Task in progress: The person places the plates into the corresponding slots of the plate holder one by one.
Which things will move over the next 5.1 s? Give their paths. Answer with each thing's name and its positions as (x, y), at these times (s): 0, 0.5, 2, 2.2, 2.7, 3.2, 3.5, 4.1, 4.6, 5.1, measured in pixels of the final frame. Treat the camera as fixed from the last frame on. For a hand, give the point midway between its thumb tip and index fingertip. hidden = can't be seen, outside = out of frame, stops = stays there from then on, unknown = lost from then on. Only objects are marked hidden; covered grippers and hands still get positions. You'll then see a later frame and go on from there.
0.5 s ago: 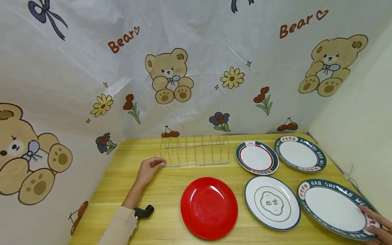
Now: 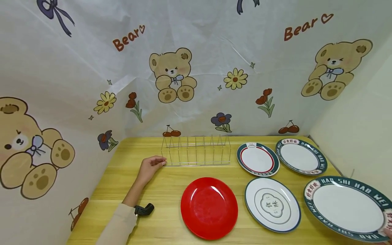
large green-rimmed plate with lettering: hidden (332, 193) (227, 143) (215, 139) (194, 137) (182, 137) (177, 138) (175, 144) stops

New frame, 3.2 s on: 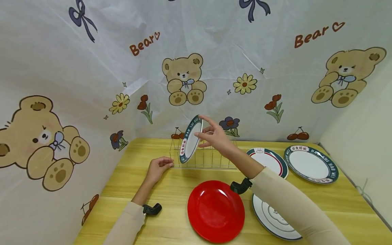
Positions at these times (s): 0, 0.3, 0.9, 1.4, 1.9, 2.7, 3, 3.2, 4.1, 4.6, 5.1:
large green-rimmed plate with lettering: (191, 139) (186, 139) (183, 146) stops
white plate with flower emblem: (272, 218) (272, 218) (272, 218) (272, 218) (272, 218) (272, 218) (272, 218) (272, 218) (272, 218) (272, 218) (286, 211)
right hand: (200, 125) (192, 125) (182, 131) (181, 131) (190, 132) (252, 151) (280, 164) (291, 173) (304, 195) (306, 199) (304, 205)

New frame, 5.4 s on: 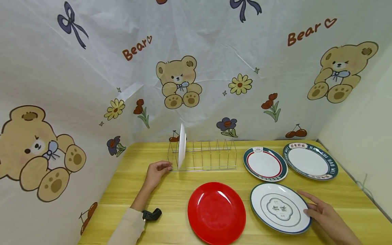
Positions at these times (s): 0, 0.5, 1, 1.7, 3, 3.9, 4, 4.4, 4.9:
white plate with flower emblem: (280, 208) (280, 206) (282, 204) (287, 190) (230, 149) (197, 141) (195, 142) (189, 143) (189, 145)
right hand: (304, 200) (300, 199) (308, 194) (318, 184) (249, 139) (205, 132) (202, 132) (193, 134) (191, 134)

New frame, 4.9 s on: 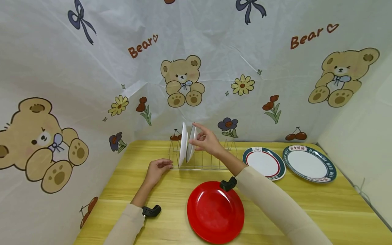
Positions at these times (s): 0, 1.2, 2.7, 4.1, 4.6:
right hand: (193, 133) (195, 139) (229, 182) (234, 198) (236, 194)

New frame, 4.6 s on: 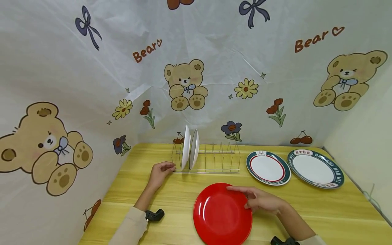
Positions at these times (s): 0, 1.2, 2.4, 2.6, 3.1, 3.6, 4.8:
red plate: (222, 214) (224, 194) (219, 148) (216, 145) (208, 141) (204, 142) (203, 148)
right hand: (239, 198) (244, 178) (234, 136) (229, 133) (216, 130) (209, 130) (212, 135)

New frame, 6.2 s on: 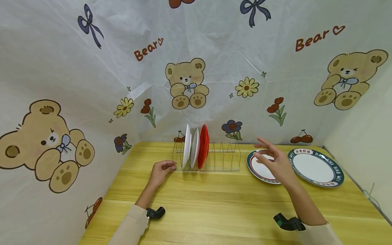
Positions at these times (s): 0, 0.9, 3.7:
right hand: (260, 146) (309, 141) (338, 169)

